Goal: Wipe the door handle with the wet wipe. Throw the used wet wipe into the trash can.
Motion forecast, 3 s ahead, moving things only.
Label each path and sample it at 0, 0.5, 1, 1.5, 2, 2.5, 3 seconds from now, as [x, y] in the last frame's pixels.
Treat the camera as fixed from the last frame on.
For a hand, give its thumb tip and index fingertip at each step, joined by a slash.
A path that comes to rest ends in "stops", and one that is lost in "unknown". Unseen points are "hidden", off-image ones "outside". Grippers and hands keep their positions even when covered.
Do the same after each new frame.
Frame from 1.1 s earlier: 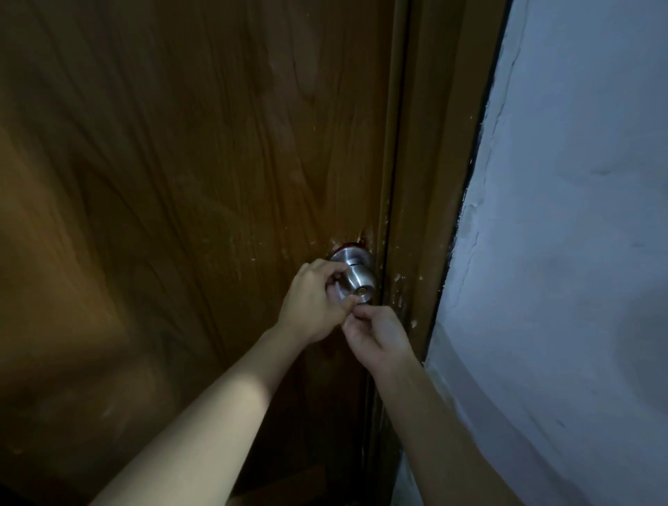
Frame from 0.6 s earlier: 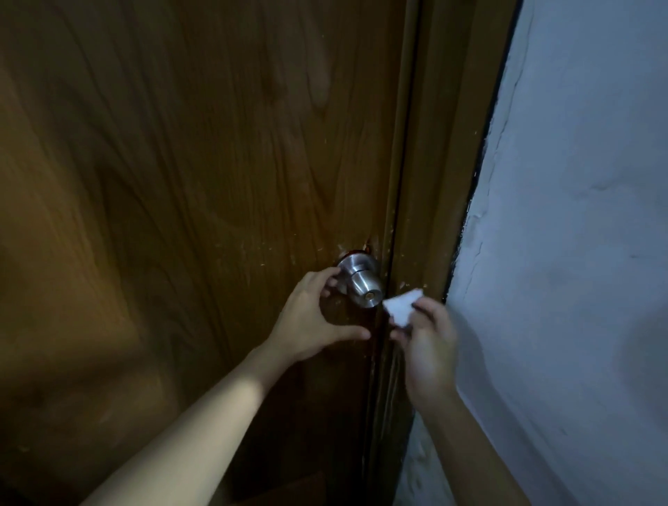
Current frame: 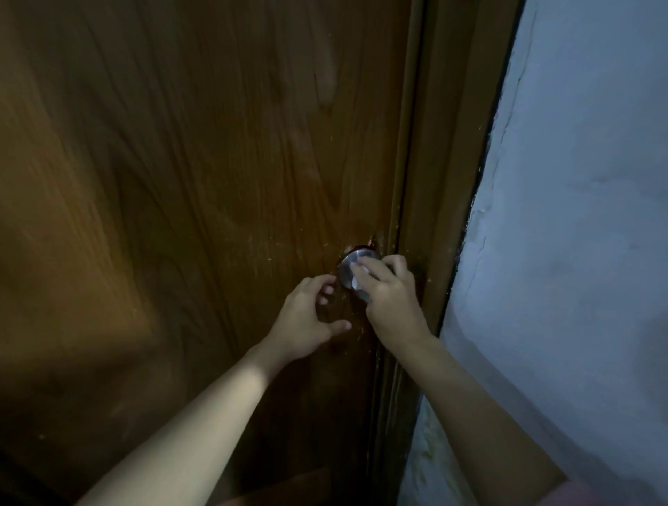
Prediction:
small white wet wipe: [362, 280] [379, 301] [404, 332] outside hidden outside outside
left hand: [352, 321]/[338, 271] [355, 322]/[346, 277] [393, 325]/[393, 303] outside outside outside outside
right hand: [362, 292]/[355, 267] [378, 329]/[367, 317] [407, 319]/[403, 300] outside unknown

